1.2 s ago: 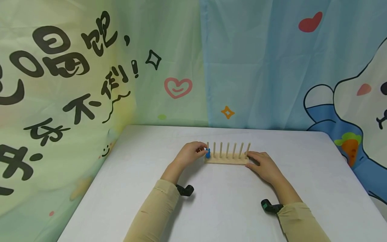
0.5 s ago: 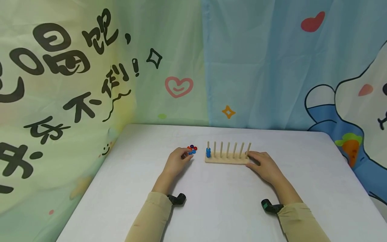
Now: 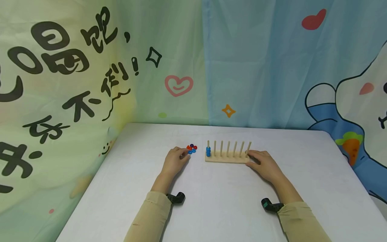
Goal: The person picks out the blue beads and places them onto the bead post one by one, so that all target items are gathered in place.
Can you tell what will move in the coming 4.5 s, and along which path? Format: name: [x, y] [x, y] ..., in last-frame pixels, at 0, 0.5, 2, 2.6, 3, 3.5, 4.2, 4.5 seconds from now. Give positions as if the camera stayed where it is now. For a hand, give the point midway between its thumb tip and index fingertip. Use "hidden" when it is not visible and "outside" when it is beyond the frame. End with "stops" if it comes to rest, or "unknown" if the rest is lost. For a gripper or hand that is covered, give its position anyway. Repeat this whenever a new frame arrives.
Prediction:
blue bead: [190, 153] [190, 155] [202, 139] [209, 140] [208, 142] [209, 146] stops
left hand: [194, 152] [196, 154] [208, 138] [214, 140] [214, 141] [213, 145] [206, 148] [199, 151]

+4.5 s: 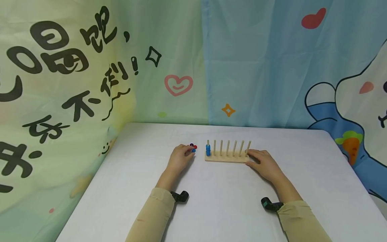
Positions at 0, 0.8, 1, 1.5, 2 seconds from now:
blue bead: [193, 151] [195, 154] [195, 154] [197, 146] [204, 138]
left hand: [199, 150] [200, 152] [200, 152] [202, 145] [208, 137]

